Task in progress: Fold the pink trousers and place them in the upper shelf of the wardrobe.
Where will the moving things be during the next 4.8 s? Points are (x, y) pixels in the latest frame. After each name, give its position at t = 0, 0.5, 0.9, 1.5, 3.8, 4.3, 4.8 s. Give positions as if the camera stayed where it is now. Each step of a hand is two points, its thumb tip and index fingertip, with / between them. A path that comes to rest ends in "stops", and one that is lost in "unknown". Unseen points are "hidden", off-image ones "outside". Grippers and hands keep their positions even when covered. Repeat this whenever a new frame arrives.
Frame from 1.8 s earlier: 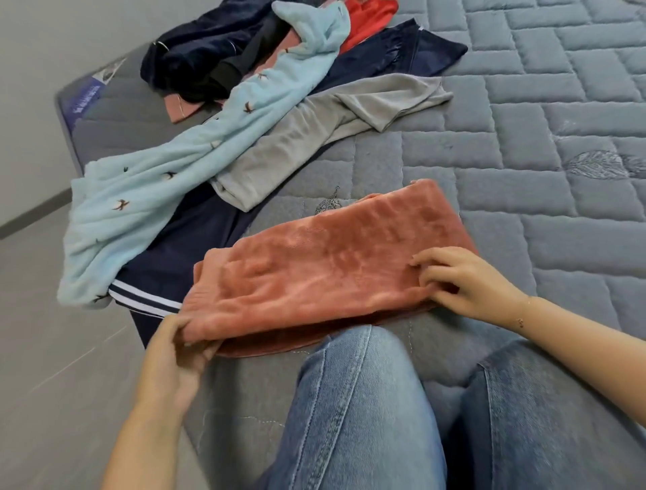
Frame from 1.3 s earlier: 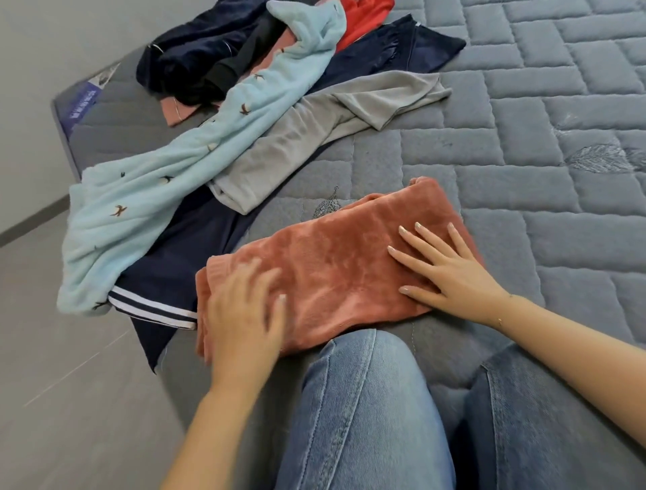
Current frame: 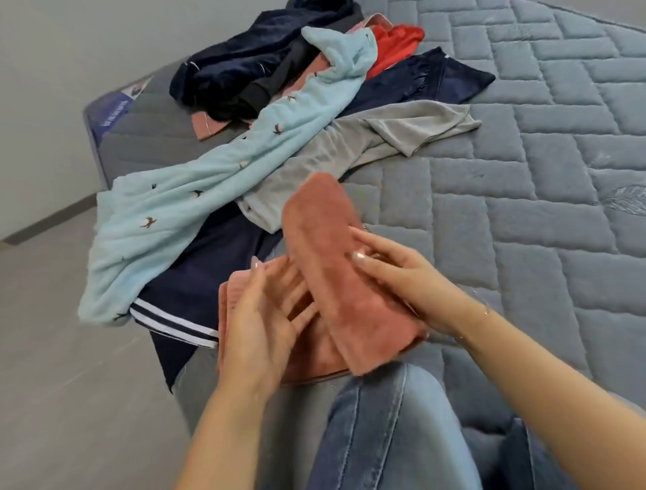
pink fleece trousers: (323, 293) (276, 308) (278, 311) (295, 299) hidden hidden hidden
left hand: (264, 258)/(299, 254) (229, 295)/(205, 280) (266, 301)/(251, 270) (273, 290)/(259, 263) unknown
right hand: (351, 257)/(341, 229) (290, 276)/(288, 233) (291, 320)/(286, 266) (299, 308)/(296, 261) unknown

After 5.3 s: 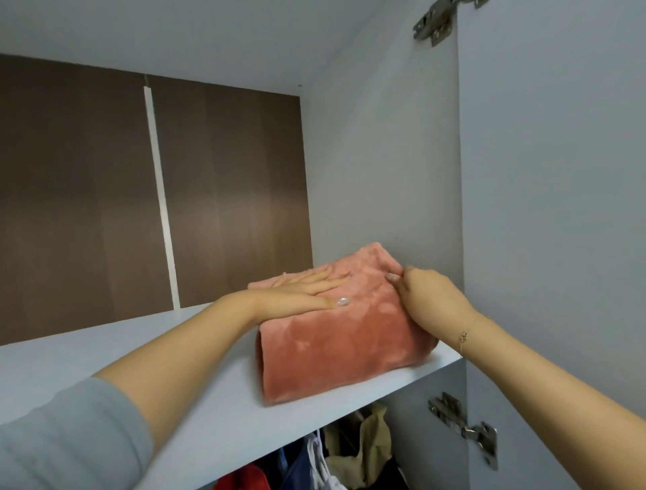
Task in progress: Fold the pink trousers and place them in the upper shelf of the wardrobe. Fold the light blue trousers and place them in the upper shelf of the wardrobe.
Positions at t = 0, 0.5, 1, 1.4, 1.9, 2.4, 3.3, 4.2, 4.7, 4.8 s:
pink fleece trousers: (341, 328) (347, 336) (360, 323) (370, 321) (407, 409) hidden hidden hidden hidden hidden
left hand: (349, 304)/(356, 278) (329, 286)/(323, 271) (329, 295)/(311, 299) (313, 298)/(325, 300) outside unknown
right hand: (389, 270)/(405, 290) (346, 273)/(344, 262) (347, 265)/(340, 246) (346, 276)/(338, 268) outside unknown

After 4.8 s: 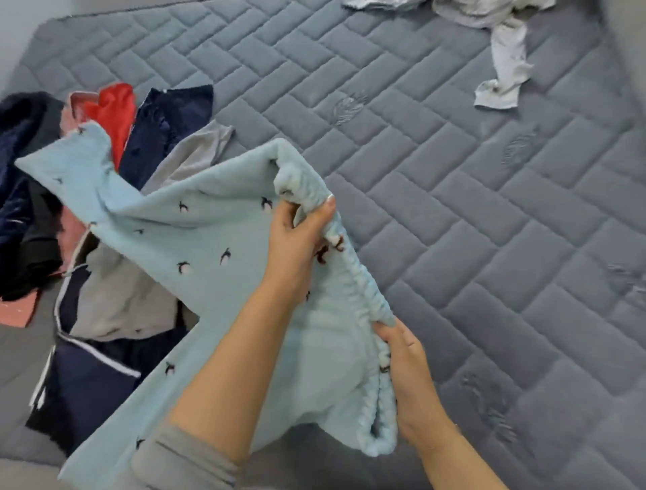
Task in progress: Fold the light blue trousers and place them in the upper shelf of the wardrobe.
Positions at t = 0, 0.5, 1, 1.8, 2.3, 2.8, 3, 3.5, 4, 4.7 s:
light blue patterned trousers: (237, 278) (411, 265) (423, 266) (418, 279) (391, 315) (383, 315) (391, 303) (412, 281) (412, 281) (444, 274)
left hand: (337, 201)/(331, 190) (540, 276)/(528, 247) (569, 272)/(551, 247) (285, 416)/(261, 394) outside/(200, 485) outside outside (361, 395)/(359, 368) (500, 277)/(501, 270) (530, 195)/(528, 182)
right hand: (370, 323)/(359, 327) (587, 308)/(604, 305) outside (379, 444)/(378, 432) outside/(292, 473) outside outside (405, 419)/(396, 407) (596, 312)/(593, 295) (619, 280)/(637, 296)

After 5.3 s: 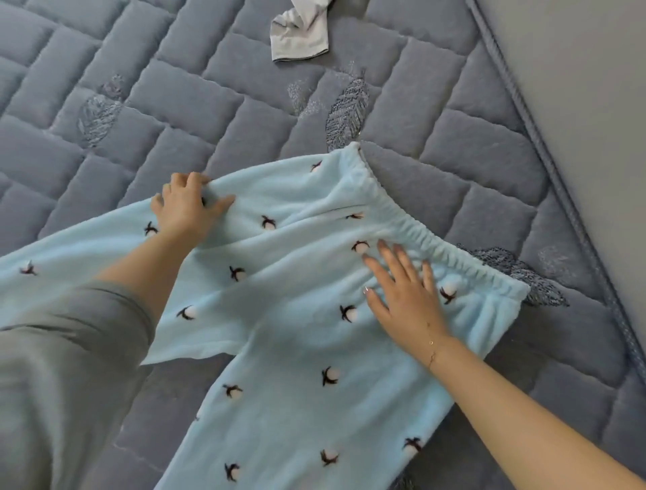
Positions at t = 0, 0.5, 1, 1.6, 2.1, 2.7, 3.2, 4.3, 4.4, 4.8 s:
light blue patterned trousers: (262, 318) (264, 364) (266, 357) (276, 455) (295, 455) (281, 463) (261, 477) outside outside outside
left hand: (225, 193)/(203, 187) (238, 383)/(237, 373) (119, 325)/(74, 355) outside outside outside (99, 489)/(104, 488) outside outside outside
right hand: (367, 286)/(364, 250) (281, 251)/(318, 249) (370, 277)/(377, 266) (481, 275)/(456, 263) (514, 279)/(498, 277) (370, 476)/(374, 455) outside outside outside outside

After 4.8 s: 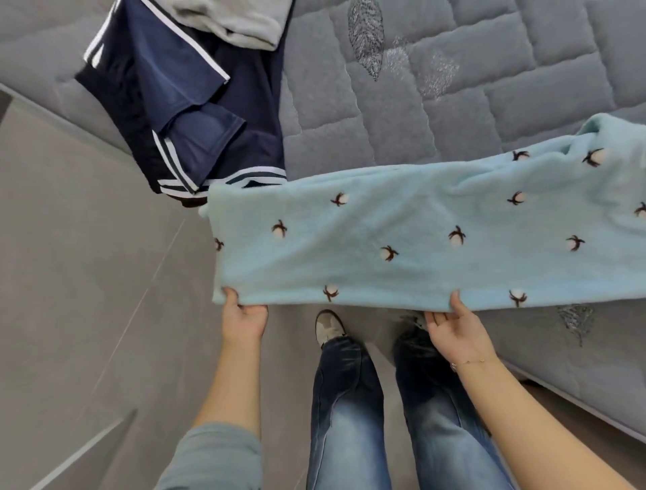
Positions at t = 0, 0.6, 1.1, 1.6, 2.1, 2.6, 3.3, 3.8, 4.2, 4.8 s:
light blue patterned trousers: (469, 234) (500, 231) (539, 220) (558, 199) (562, 204) (579, 207) (611, 223) (494, 220) (453, 228) (451, 215)
left hand: (234, 278)/(245, 268) (400, 213)/(400, 200) (598, 167)/(580, 174) (594, 133)/(600, 111) outside/(642, 110) outside/(638, 106) (584, 201)/(585, 195) (569, 161)/(504, 180) (541, 210)/(485, 201) (537, 169)/(497, 166)
right hand: (449, 289)/(442, 281) (497, 272)/(501, 267) outside/(644, 119) (632, 105)/(636, 92) outside outside outside (585, 219)/(549, 197) (627, 202)/outside (615, 184)/(614, 148)

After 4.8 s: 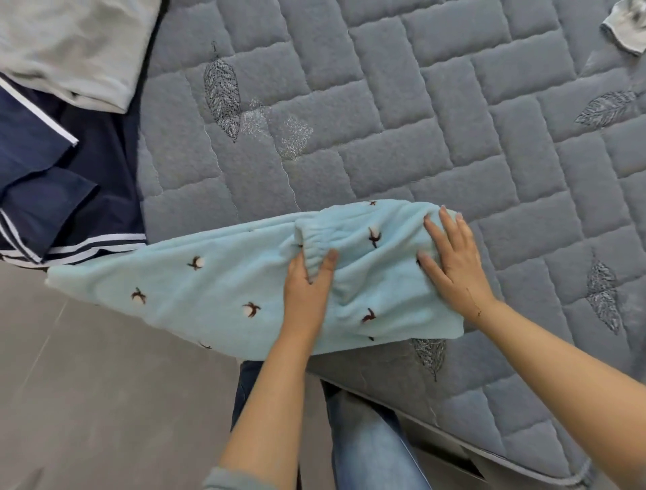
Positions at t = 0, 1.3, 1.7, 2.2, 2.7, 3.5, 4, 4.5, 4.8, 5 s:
light blue patterned trousers: (288, 283) (204, 302) (250, 281) (387, 239) (397, 236) (375, 253) (373, 306) (442, 253) (428, 243) (421, 239)
left hand: (338, 250)/(325, 236) (53, 295)/(79, 281) (97, 290)/(116, 293) (262, 247)/(220, 242) (281, 246)/(280, 244) (273, 264)/(273, 260) (304, 298)/(292, 243) (460, 235)/(478, 179) (456, 221)/(466, 188) (449, 212)/(460, 186)
right hand: (422, 252)/(426, 216) (310, 268)/(336, 260) (349, 243)/(358, 234) (482, 219)/(507, 203) (318, 311)/(318, 312) (293, 324)/(295, 321) (382, 402)/(393, 387) (516, 262)/(501, 259) (464, 241)/(494, 230) (456, 236)/(482, 230)

